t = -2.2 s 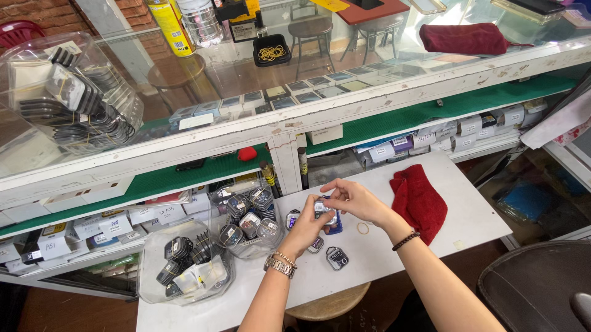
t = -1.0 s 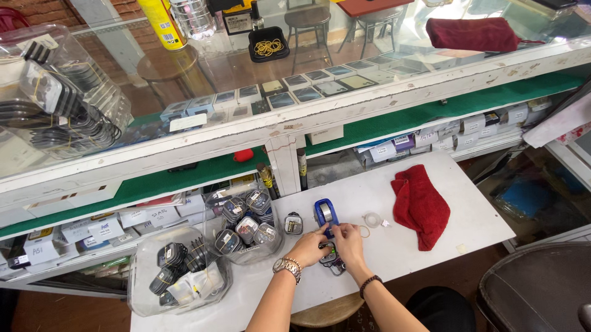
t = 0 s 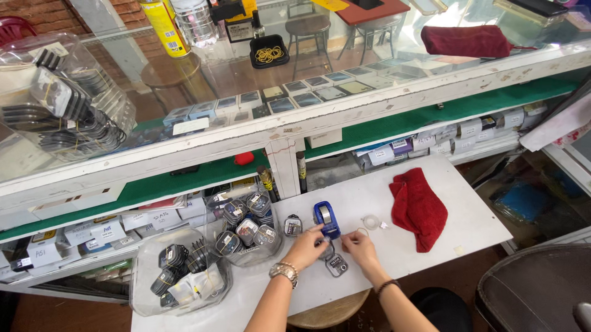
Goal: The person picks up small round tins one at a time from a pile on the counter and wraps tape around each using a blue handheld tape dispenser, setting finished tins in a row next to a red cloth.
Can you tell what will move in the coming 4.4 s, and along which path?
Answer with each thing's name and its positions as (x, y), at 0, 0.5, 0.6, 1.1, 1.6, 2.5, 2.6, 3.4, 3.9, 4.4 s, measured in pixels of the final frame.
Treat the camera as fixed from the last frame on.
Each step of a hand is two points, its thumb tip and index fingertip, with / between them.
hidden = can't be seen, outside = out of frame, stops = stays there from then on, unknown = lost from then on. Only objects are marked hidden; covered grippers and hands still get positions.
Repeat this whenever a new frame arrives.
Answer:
small clear plastic case with dark rim: (321, 242) (323, 229) (322, 226) (321, 223) (322, 224) (307, 215) (307, 214) (332, 223) (338, 260) (336, 265)
left hand: (331, 240)/(328, 240) (322, 217)/(333, 210) (327, 224)/(328, 206) (325, 222)/(327, 208) (328, 222)/(327, 210) (315, 209)/(312, 206) (314, 209)/(313, 206) (339, 229)/(332, 216) (312, 242)/(293, 245) (315, 239)/(296, 242)
right hand: (338, 231)/(339, 237) (350, 219)/(345, 212) (349, 215)/(344, 206) (336, 229)/(329, 206) (334, 226)/(326, 201) (323, 230)/(320, 203) (321, 231)/(321, 205) (336, 227)/(329, 211) (338, 258)/(342, 249) (333, 232)/(339, 222)

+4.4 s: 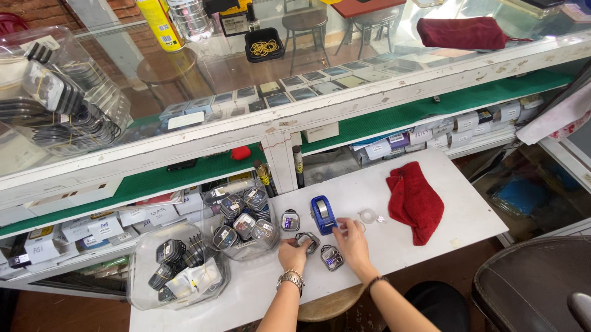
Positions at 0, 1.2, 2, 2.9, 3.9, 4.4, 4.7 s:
small clear plastic case with dark rim: (307, 242) (325, 244) (306, 221) (293, 218) (315, 232) (324, 238) (325, 240)
left hand: (312, 233)/(294, 236) (331, 253)/(327, 241) (312, 224)/(313, 215) (303, 213)/(300, 216) (322, 236)/(317, 221) (328, 246)/(324, 223) (328, 248)/(324, 225)
right hand: (330, 225)/(336, 216) (326, 225)/(327, 233) (322, 225)/(317, 211) (316, 229)/(309, 208) (333, 215)/(335, 217) (325, 214)/(331, 222) (328, 222)/(331, 232)

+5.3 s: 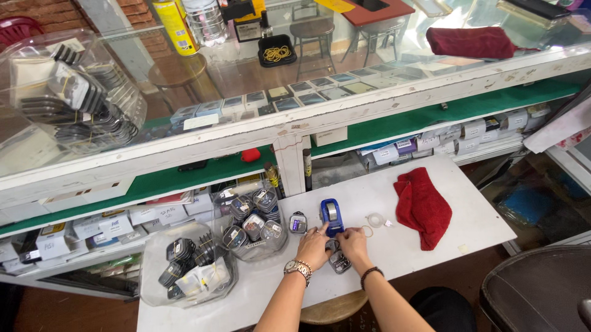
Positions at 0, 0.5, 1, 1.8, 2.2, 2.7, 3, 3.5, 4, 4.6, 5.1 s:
small clear plastic case with dark rim: (331, 245) (320, 226) (315, 226) (306, 223) (308, 220) (335, 222) (339, 257) stops
small clear plastic case with dark rim: (317, 247) (317, 247) (317, 247) (317, 247) (317, 247) (317, 247) (316, 246) (323, 232) (328, 231) (323, 232) (316, 243)
left hand: (332, 252)/(330, 241) (321, 227)/(320, 228) (317, 221)/(321, 220) (313, 215)/(313, 216) (315, 214)/(313, 216) (295, 209)/(301, 215) (314, 237)/(313, 247) (333, 236)/(328, 221) (332, 235)/(330, 229) (332, 230)/(329, 220) (325, 245)/(304, 234)
right hand: (332, 226)/(338, 231) (347, 217)/(344, 215) (331, 222)/(327, 216) (330, 213)/(325, 198) (320, 225)/(317, 210) (343, 224)/(339, 227) (341, 253)/(340, 246) (332, 220)/(333, 223) (334, 227)/(338, 235) (332, 227)/(338, 228) (345, 233)/(343, 233)

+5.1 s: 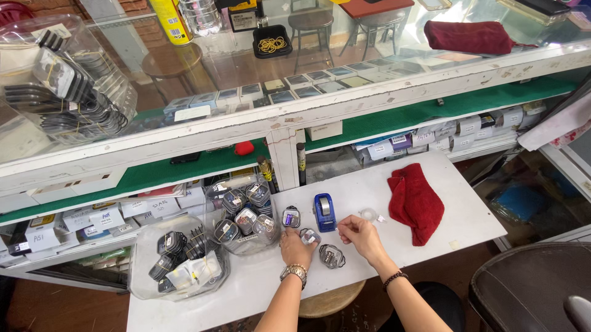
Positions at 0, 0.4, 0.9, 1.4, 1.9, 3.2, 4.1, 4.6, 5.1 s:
small clear plastic case with dark rim: (309, 237) (308, 222) (308, 218) (306, 219) (301, 216) (320, 231) (312, 233) (307, 225) (315, 218)
left hand: (318, 239)/(298, 228) (310, 222)/(312, 220) (309, 222)/(313, 217) (314, 219)/(311, 217) (309, 212)/(306, 216) (326, 238)/(325, 217) (319, 236)/(313, 221) (319, 226)/(314, 217) (316, 218)/(320, 215)
right hand: (338, 227)/(337, 228) (330, 221)/(329, 221) (320, 218)/(320, 217) (317, 220)/(317, 207) (319, 226)/(316, 209) (320, 209)/(328, 217) (328, 219)/(327, 227) (328, 224)/(331, 227) (332, 212)/(327, 208)

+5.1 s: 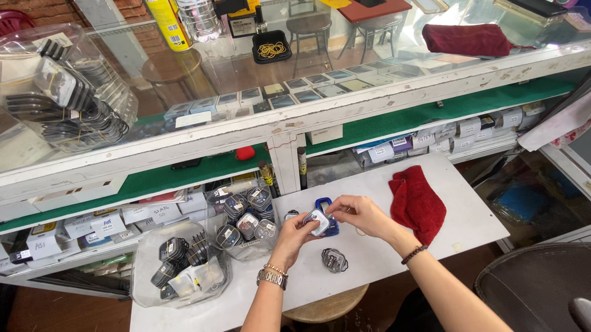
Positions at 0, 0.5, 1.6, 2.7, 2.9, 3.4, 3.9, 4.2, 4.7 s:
small clear plastic case with dark rim: (317, 222) (313, 219) (303, 217) (364, 211) (372, 215) (371, 211) (345, 208) (331, 208) (333, 250)
red cloth: (417, 202) (417, 202) (417, 202) (418, 195) (375, 199) (399, 204) (432, 194) (418, 213) (418, 213)
left hand: (317, 221)/(322, 218) (317, 221)/(318, 211) (313, 214)/(306, 212) (369, 216)/(370, 207) (379, 215)/(374, 215) (368, 205)/(379, 197) (326, 192)/(357, 186) (315, 194)/(339, 184) (306, 228)/(307, 229)
right hand: (334, 216)/(329, 212) (328, 219)/(320, 202) (320, 223)/(318, 213) (408, 203)/(414, 191) (388, 200)/(387, 196) (410, 197)/(403, 187) (415, 195)/(433, 181) (386, 192)/(389, 185) (335, 250)/(334, 242)

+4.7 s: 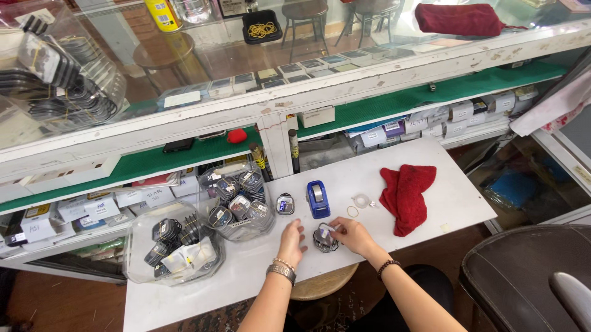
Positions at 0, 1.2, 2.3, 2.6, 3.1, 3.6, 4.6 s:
small clear plastic case with dark rim: (326, 233) (315, 209) (313, 225) (310, 216) (308, 232) (307, 230) (310, 226)
small clear plastic case with black insert: hidden (293, 211) (306, 222) (307, 216) hidden hidden hidden
yellow rubber band: (352, 211) (352, 211) (352, 211) (352, 211) (352, 211) (352, 211) (327, 214)
left hand: (300, 212)/(301, 213) (290, 212)/(292, 207) (301, 210)/(309, 212) (312, 226)/(305, 213) (303, 237)/(293, 215) (304, 234)/(299, 215) (307, 225)/(313, 222)
right hand: (328, 233)/(327, 225) (315, 213)/(317, 208) (321, 231)/(310, 207) (319, 226)/(315, 212) (313, 236)/(315, 211) (312, 232)/(312, 214) (325, 214)/(324, 216)

